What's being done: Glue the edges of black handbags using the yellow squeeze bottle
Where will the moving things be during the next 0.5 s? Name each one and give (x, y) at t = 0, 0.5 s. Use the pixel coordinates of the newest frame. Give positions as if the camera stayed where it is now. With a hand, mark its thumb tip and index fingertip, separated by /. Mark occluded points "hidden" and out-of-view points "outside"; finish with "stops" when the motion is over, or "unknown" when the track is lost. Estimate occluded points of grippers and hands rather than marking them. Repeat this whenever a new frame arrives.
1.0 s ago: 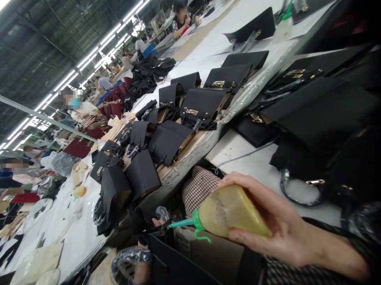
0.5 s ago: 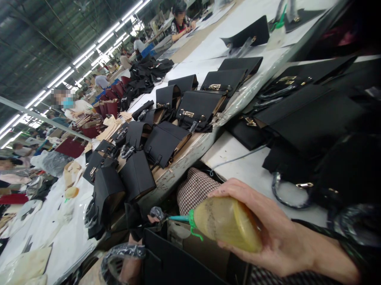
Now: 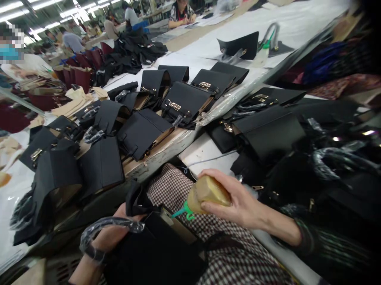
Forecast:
yellow squeeze bottle with green nozzle: (205, 196) (192, 194)
right hand: (202, 204)/(200, 178) (188, 206)/(187, 178)

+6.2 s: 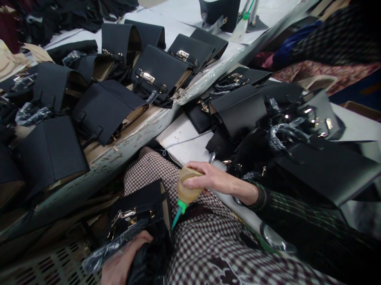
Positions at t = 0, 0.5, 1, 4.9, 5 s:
yellow squeeze bottle with green nozzle: (189, 186) (192, 187) (190, 183) (187, 204) (190, 198)
black handbag with plastic-wrapped handles: hidden (141, 231) (140, 229) (136, 216) (137, 212)
right hand: (184, 184)/(184, 179) (187, 185)/(187, 180) (185, 185)/(184, 176) (188, 184)/(177, 190) (191, 180)/(181, 184)

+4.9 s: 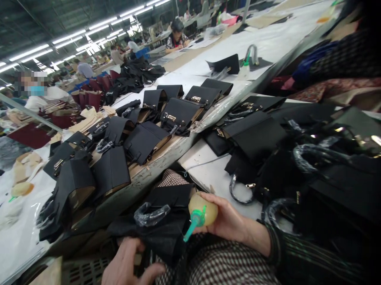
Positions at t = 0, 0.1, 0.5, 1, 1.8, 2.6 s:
yellow squeeze bottle with green nozzle: (202, 212) (205, 208) (206, 206) (200, 200) (197, 207) (172, 184)
black handbag with plastic-wrapped handles: (162, 222) (163, 217) (172, 209) (170, 204) (160, 228) (159, 222)
left hand: (156, 258)/(143, 250) (155, 249)/(151, 247) (166, 212)/(166, 208) (170, 216)/(169, 195) (146, 222)/(154, 215) (170, 209)/(178, 207)
right hand: (202, 195)/(193, 200) (205, 192)/(197, 196) (206, 191)/(198, 196) (201, 186)/(192, 193) (196, 186)/(185, 191) (170, 167)/(166, 173)

